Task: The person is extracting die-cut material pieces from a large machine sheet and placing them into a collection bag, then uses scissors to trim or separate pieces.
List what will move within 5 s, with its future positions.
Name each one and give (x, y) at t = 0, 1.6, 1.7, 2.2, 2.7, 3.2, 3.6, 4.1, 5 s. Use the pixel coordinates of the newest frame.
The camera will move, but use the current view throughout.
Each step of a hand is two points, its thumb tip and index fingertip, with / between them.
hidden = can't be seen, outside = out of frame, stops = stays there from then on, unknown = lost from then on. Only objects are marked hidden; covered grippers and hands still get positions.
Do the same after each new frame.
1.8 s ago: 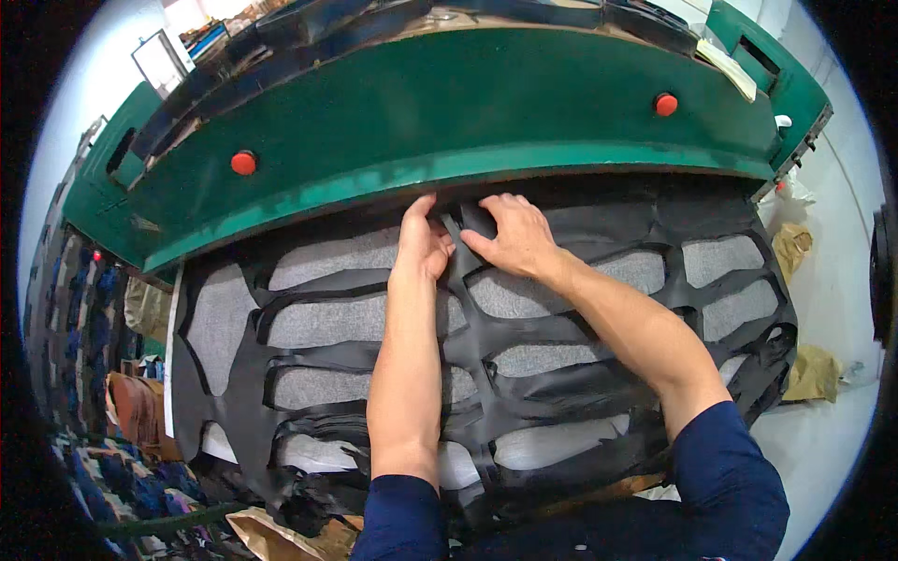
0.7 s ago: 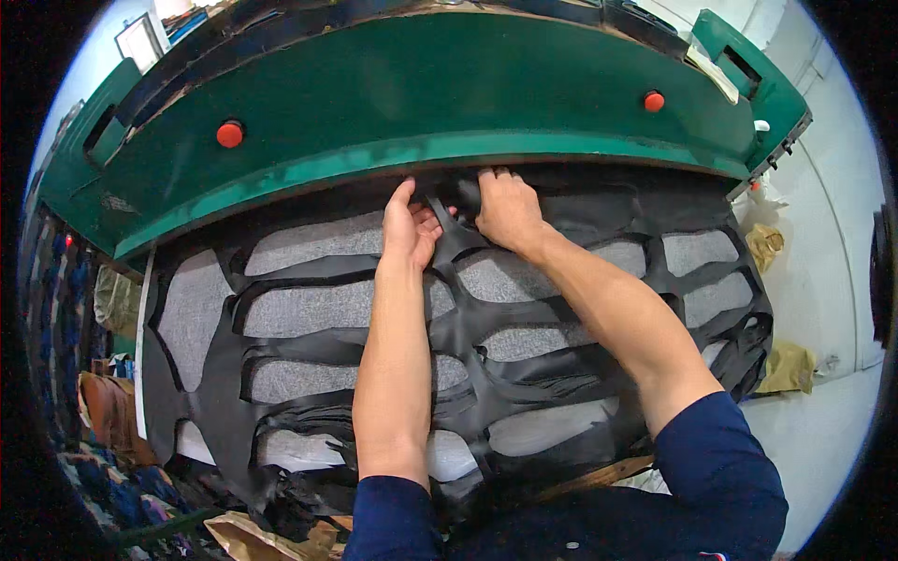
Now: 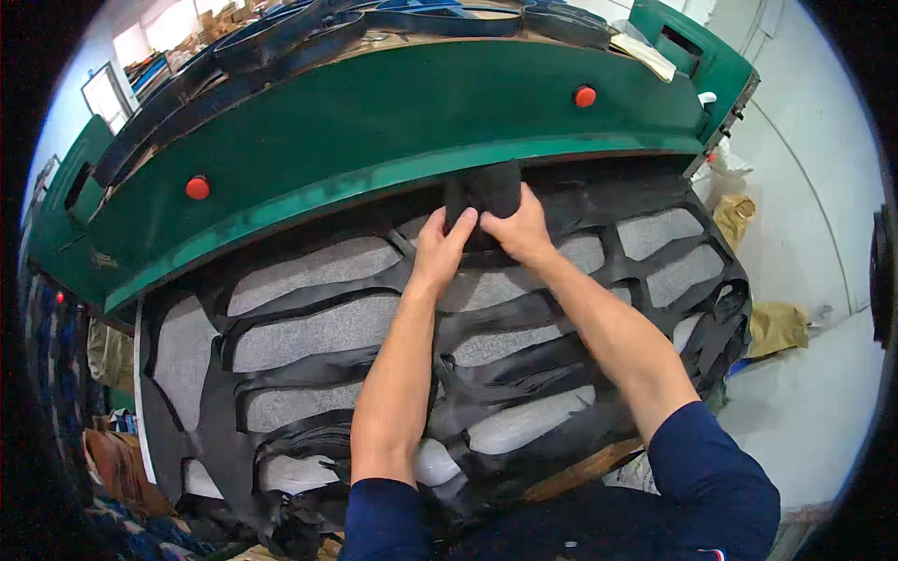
stack of black die-cut pieces: (485, 192) (740, 505) (726, 495) (696, 486) (678, 473) stops
white woven collection sack: hidden (638, 468) (638, 468) (638, 468) (648, 471) (645, 473) (657, 464) (670, 469) (670, 469)
left hand: (466, 209)/(456, 202) (417, 204)/(410, 191) (458, 227)/(449, 208) (525, 304)/(507, 281) (506, 300)/(491, 278) (510, 297)/(489, 276) (548, 329)/(537, 308) (589, 210)/(564, 198) (573, 173)/(540, 185)
right hand: (486, 213)/(500, 191) (748, 496)/(739, 505) (726, 495)/(715, 506) (674, 497)/(671, 506) (635, 486)/(635, 487) (608, 472)/(606, 472) (633, 483)/(633, 485) (741, 380)/(740, 376) (682, 213)/(674, 203)

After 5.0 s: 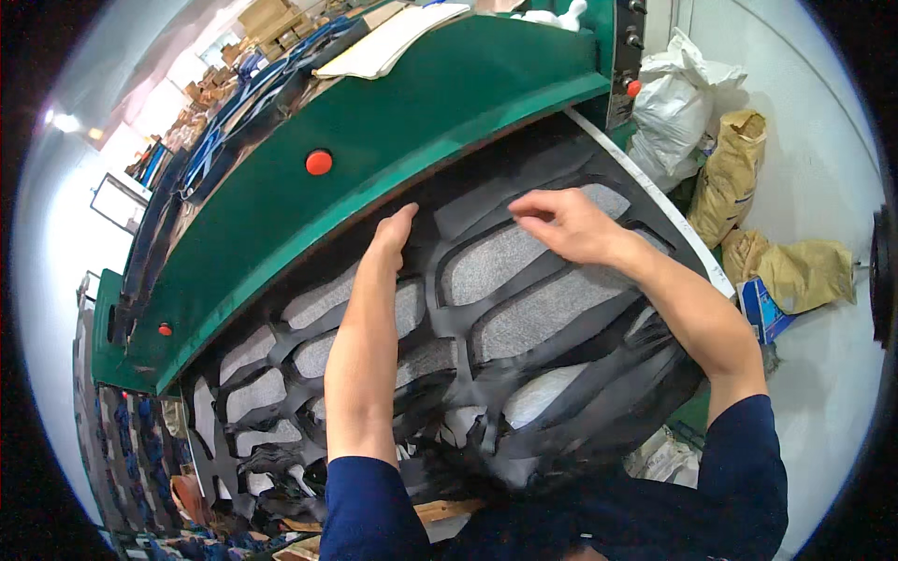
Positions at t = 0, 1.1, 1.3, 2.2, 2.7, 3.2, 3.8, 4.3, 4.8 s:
stack of black die-cut pieces: (498, 194) (470, 194) (473, 191) (857, 195) (764, 510) (683, 494) (651, 484) hidden hidden
white woven collection sack: (662, 460) (662, 460) (662, 460) (662, 460) (662, 460) (662, 460) (683, 496) (681, 482) (669, 476)
left hand: (414, 205)/(403, 222) (383, 214)/(409, 214) (383, 215)/(406, 223) (415, 223)/(404, 223) (386, 217)/(373, 204) (644, 360)/(650, 330) (683, 457)/(685, 449) (671, 458)/(671, 440) (657, 438)/(653, 429)
right hand: (527, 218)/(517, 205) (430, 239)/(431, 199) (451, 224)/(442, 199) unknown

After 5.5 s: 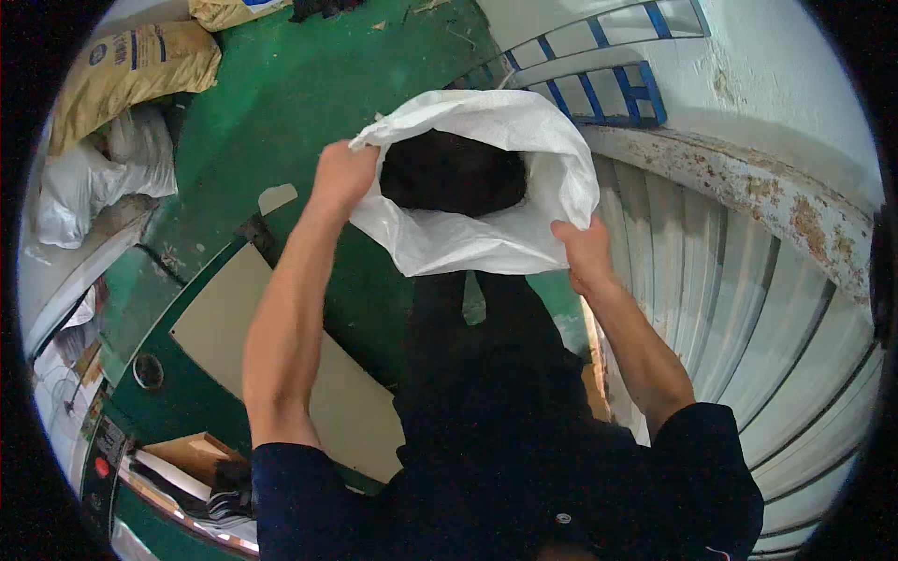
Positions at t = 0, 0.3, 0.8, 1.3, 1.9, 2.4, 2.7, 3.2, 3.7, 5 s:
white woven collection sack: (473, 182) (461, 156) (455, 163) (447, 161) (451, 151) (442, 150) (455, 155) (445, 173) (449, 200) (460, 194)
left hand: (376, 144)/(367, 160) (386, 153)/(372, 162) (381, 163)/(371, 166) (360, 141)/(349, 155) (358, 112)/(339, 91) (351, 77)/(342, 77) (405, 169)/(371, 179) (414, 245)/(423, 261) (465, 322)/(465, 317) (496, 545)/(491, 550)
right hand: (554, 227)/(559, 209) (527, 203)/(537, 196) (533, 196)/(535, 197) (526, 151)/(526, 153) (565, 141)/(577, 136) (509, 229)/(507, 240) (523, 218)/(519, 229) (526, 223)/(528, 246) (543, 248)/(547, 249) (509, 287)/(515, 285)

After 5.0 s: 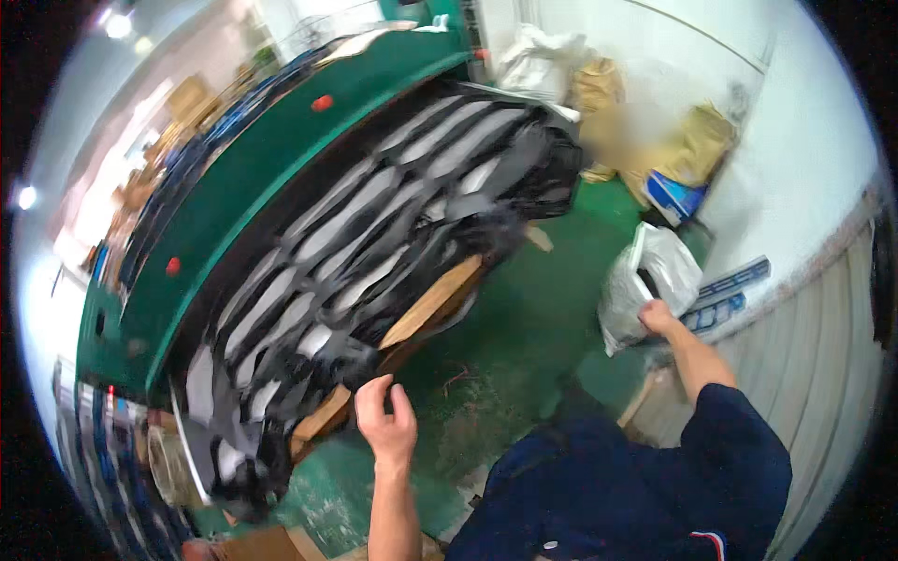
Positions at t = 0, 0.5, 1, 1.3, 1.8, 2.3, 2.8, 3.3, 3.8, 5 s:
blue ladder-shaped cutting die: (711, 314) (711, 314) (709, 344) (721, 344) (707, 321) (665, 301) (448, 385) (321, 408) (198, 356) (216, 338)
left hand: (395, 390)/(388, 381) (395, 275)/(383, 275) (363, 292)/(345, 302) (368, 312)/(354, 312) (435, 268)/(431, 265) (509, 405)/(500, 395) (486, 449)/(457, 441) (358, 501)/(342, 500) (196, 423)/(187, 419) (207, 387)/(202, 384)
right hand: (641, 310)/(641, 316) (696, 301)/(697, 301) (701, 343)/(708, 344) (705, 344)/(707, 343) (710, 318)/(704, 314) (677, 272)/(685, 270) (465, 376)/(465, 364) (336, 348)/(350, 354) (235, 279)/(247, 284) (246, 293)/(261, 286)

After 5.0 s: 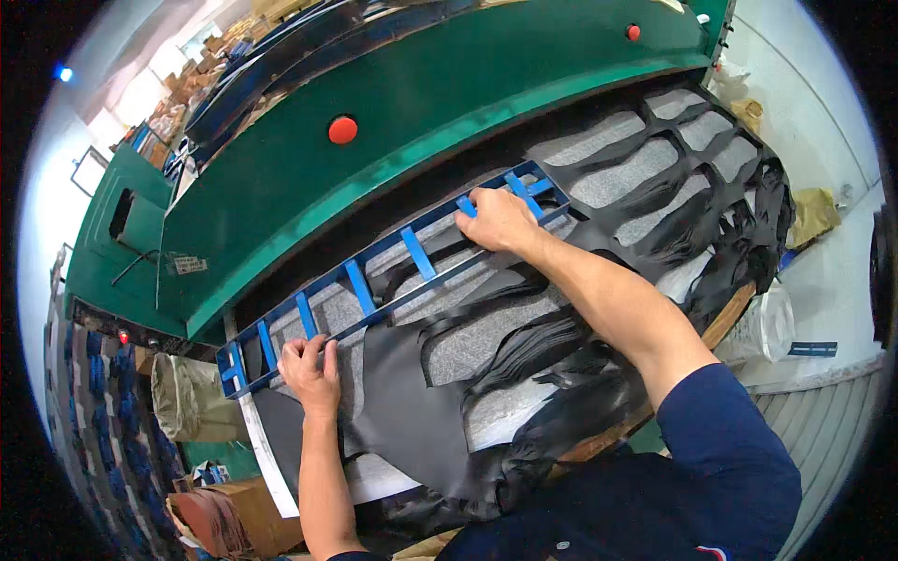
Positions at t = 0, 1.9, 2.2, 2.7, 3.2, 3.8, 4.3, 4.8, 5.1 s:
blue ladder-shaped cutting die: (386, 273) (380, 265) (380, 261) (368, 260) stops
layered black sheet with cut-out holes: (533, 302) (533, 302) (533, 302) (533, 302) (591, 272) (591, 262) (558, 280) (543, 290) (535, 310)
left hand: (331, 345)/(321, 340) (326, 340)/(316, 335) (325, 333)/(315, 328) (335, 342)/(311, 326) (568, 423)/(568, 416) (562, 427)/(559, 421) (567, 424)/(568, 418) (579, 418)/(577, 413) (501, 429)/(501, 424)
right hand: (462, 213)/(480, 210) (456, 214)/(471, 207) (455, 202)/(469, 189) (666, 271)/(665, 258) (738, 282)/(739, 277) (731, 276)/(735, 275) (733, 274)/(736, 272) (732, 268)/(732, 266) (736, 229)/(734, 225)

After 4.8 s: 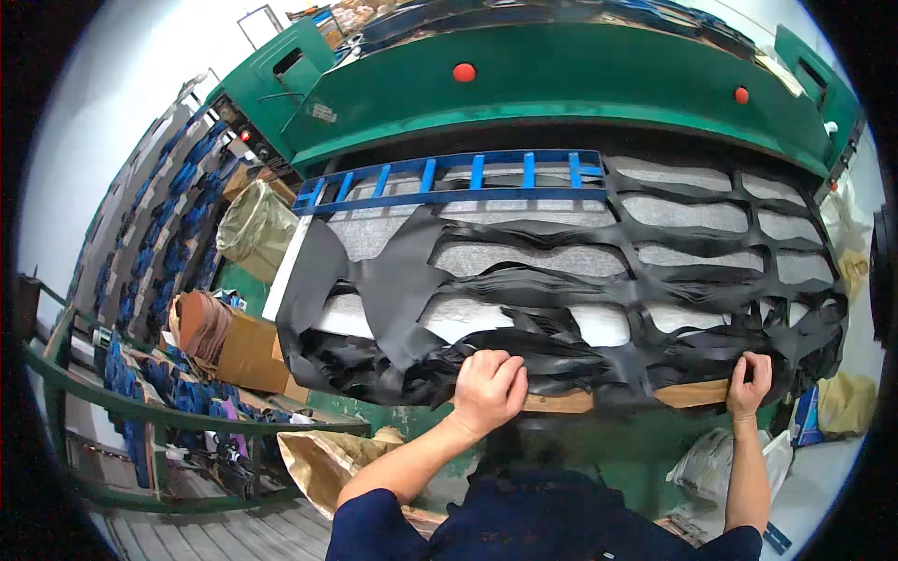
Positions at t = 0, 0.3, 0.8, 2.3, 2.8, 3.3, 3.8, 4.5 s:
blue ladder-shaped cutting die: (442, 177) (442, 177) (458, 183) (455, 182) (466, 188) (482, 185) (464, 184) (460, 187)
layered black sheet with cut-out holes: (575, 280) (560, 293) stops
left hand: (520, 370)/(519, 361) (449, 307)/(449, 297) (351, 216)/(349, 203) (379, 211)/(373, 198) (369, 221)/(366, 206) (368, 221)/(364, 206) (376, 219)/(371, 205) (367, 220)/(362, 206)
right hand: (746, 360)/(747, 357) (761, 310)/(761, 306) (532, 202)/(531, 184) (578, 203)/(574, 189) (560, 206)/(554, 194) (559, 209)/(556, 198) (567, 207)/(561, 192) (553, 207)/(547, 193)

